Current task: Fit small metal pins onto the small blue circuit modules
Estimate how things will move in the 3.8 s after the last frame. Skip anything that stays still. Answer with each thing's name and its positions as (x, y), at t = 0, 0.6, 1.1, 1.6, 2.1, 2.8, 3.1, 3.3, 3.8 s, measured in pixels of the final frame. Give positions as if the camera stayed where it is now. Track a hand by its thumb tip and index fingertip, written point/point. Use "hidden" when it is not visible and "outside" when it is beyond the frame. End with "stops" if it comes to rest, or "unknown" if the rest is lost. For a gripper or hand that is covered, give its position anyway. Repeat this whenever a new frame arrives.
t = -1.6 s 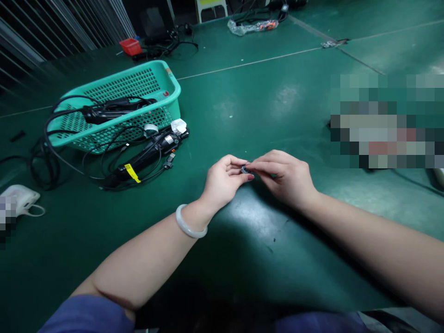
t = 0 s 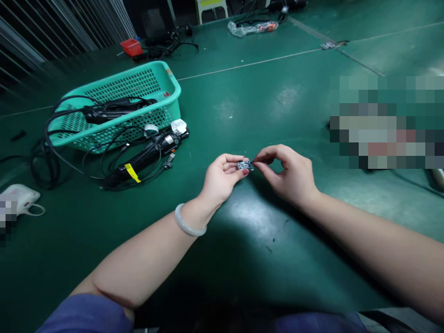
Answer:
small blue circuit module: (243, 166) (245, 166) (244, 164) (230, 155) (241, 162) stops
left hand: (253, 170)/(241, 160) (254, 171)/(242, 162) (255, 170)/(240, 162) (234, 157)/(227, 153) (250, 166)/(237, 159) (254, 170)/(241, 162) (253, 169)/(241, 162) (254, 170)/(242, 162) (250, 166)/(239, 159)
right hand: (258, 163)/(256, 161) (259, 165)/(255, 163) (256, 167)/(251, 167) (244, 173)/(242, 171) (250, 159)/(252, 163) (247, 162)/(252, 165) (248, 161)/(252, 165) (249, 162)/(253, 165) (254, 160)/(251, 160)

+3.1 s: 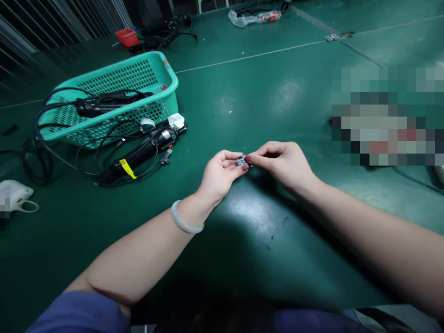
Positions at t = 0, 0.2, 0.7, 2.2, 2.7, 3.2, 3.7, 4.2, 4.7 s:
small blue circuit module: (241, 162) (242, 161) (242, 159) (240, 158) (244, 163) (243, 162) (244, 162) (244, 163) (226, 152)
left hand: (253, 166)/(240, 158) (253, 166)/(241, 158) (249, 163)/(238, 155) (247, 162)/(235, 156) (255, 167)/(239, 161) (254, 167)/(239, 161) (255, 166)/(240, 160) (256, 169)/(241, 162) (232, 153)/(221, 150)
right hand: (247, 157)/(251, 161) (248, 158)/(252, 161) (253, 156)/(251, 156) (254, 173)/(253, 177) (256, 160)/(257, 166) (254, 163)/(253, 165) (259, 157)/(257, 164) (256, 161)/(253, 164) (238, 175)/(232, 163)

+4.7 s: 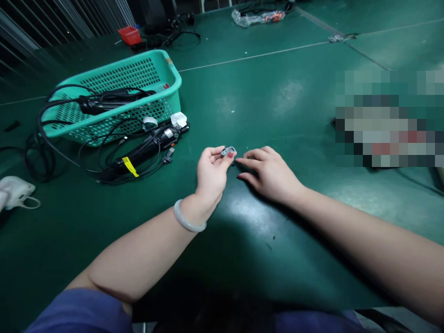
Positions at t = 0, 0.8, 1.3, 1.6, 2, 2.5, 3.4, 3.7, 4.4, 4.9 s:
small blue circuit module: (229, 152) (243, 159) (243, 161) (243, 160) (244, 161) (239, 157) (247, 164) (247, 165) (189, 180) (169, 193)
left hand: (235, 153)/(224, 150) (253, 164)/(238, 159) (257, 167)/(239, 161) (255, 165)/(239, 161) (258, 167)/(240, 160) (247, 159)/(235, 155) (258, 170)/(245, 160) (258, 171)/(245, 161) (186, 179)/(187, 173) (175, 196)/(171, 188)
right hand: (240, 174)/(235, 163) (256, 155)/(251, 154) (258, 160)/(250, 162) (260, 160)/(250, 162) (260, 160)/(249, 160) (253, 165)/(250, 162) (261, 157)/(258, 163) (257, 159)/(253, 164) (265, 151)/(260, 154) (264, 152)/(259, 152)

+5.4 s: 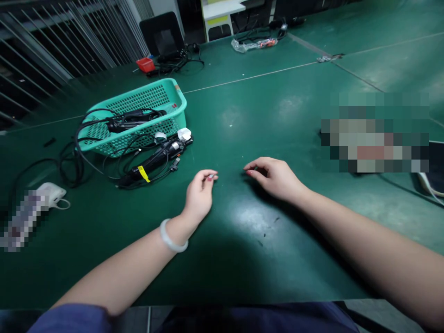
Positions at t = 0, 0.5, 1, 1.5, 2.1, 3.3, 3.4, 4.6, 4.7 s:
small blue circuit module: (210, 177) (227, 169) (232, 172) (240, 174) (241, 176) (226, 167) (228, 167) (234, 169) (235, 170)
left hand: (212, 176)/(215, 174) (225, 165)/(229, 162) (230, 172)/(235, 162) (245, 180)/(245, 163) (245, 180)/(247, 165) (227, 168)/(229, 161) (228, 168)/(228, 163) (235, 169)/(235, 163) (237, 171)/(236, 164)
right hand: (248, 172)/(244, 172) (242, 186)/(239, 188) (243, 181)/(242, 185) (248, 172)/(246, 176) (248, 172)/(246, 177) (240, 183)/(237, 181) (242, 181)/(240, 183) (256, 171)/(253, 176) (255, 169)/(253, 174)

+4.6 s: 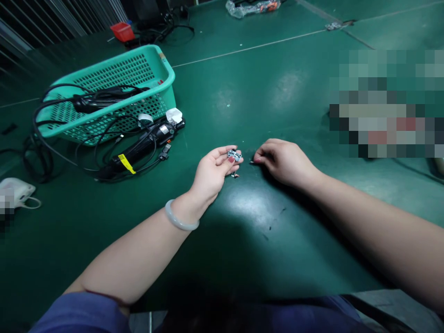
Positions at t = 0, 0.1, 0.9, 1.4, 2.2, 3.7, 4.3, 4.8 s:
small blue circuit module: (234, 155) (236, 156) (222, 147) (226, 149) (229, 151) (245, 164) (226, 150) (234, 152)
left hand: (236, 156)/(236, 149) (238, 157)/(237, 150) (223, 148)/(222, 143) (226, 150)/(225, 145) (230, 151)/(229, 147) (247, 162)/(249, 159) (226, 152)/(223, 148) (235, 153)/(233, 146)
right hand: (259, 158)/(256, 163) (259, 155)/(256, 161) (239, 175)/(237, 171) (248, 165)/(246, 170) (242, 176)/(241, 178) (253, 157)/(249, 162) (236, 180)/(235, 181) (250, 155)/(249, 158)

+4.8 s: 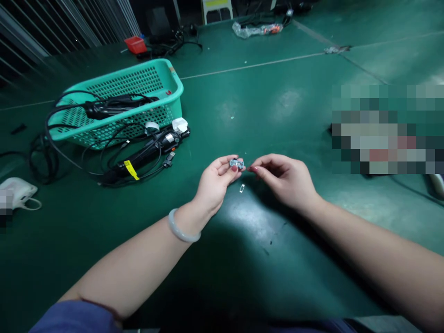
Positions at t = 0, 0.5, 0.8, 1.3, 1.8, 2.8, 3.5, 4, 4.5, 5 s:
small slotted metal pin: (242, 189) (242, 189) (242, 189) (242, 189) (242, 189) (242, 189) (242, 188) (242, 188) (251, 170) (248, 170)
left hand: (239, 165)/(236, 158) (247, 168)/(240, 163) (249, 170)/(241, 165) (249, 169)/(244, 167) (251, 170)/(241, 166) (250, 173)/(238, 168) (234, 163)/(227, 159) (238, 165)/(229, 161) (245, 172)/(238, 165) (247, 175)/(241, 167)
right hand: (253, 168)/(252, 170) (249, 167)/(248, 170) (252, 165)/(252, 169) (252, 169)/(251, 172) (256, 166)/(256, 167) (256, 169)/(244, 159) (238, 193)/(241, 188) (248, 183)/(247, 188) (262, 164)/(260, 170) (253, 165)/(251, 171)

